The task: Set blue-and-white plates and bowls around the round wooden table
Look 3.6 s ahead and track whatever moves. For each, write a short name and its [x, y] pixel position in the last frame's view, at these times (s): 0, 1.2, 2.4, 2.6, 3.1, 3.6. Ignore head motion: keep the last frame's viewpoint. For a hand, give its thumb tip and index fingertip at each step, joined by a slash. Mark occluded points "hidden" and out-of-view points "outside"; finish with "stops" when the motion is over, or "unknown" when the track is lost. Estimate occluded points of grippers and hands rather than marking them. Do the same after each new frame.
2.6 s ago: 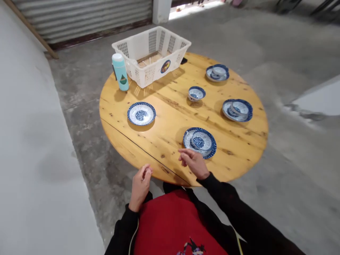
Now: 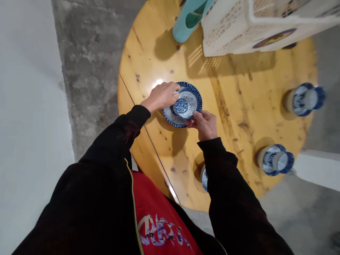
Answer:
small blue-and-white bowl: [184, 105] [184, 105] [193, 93] stops
left hand: [176, 96]/[179, 97] [175, 92]/[176, 94] [158, 160]/[160, 156] [170, 182]/[170, 175] [214, 250]/[212, 241] [248, 246]/[242, 238]
right hand: [191, 112]/[195, 117] [197, 111]/[196, 116] [183, 187]/[175, 179] [194, 210]/[186, 196] outside/[206, 245] outside/[233, 244]

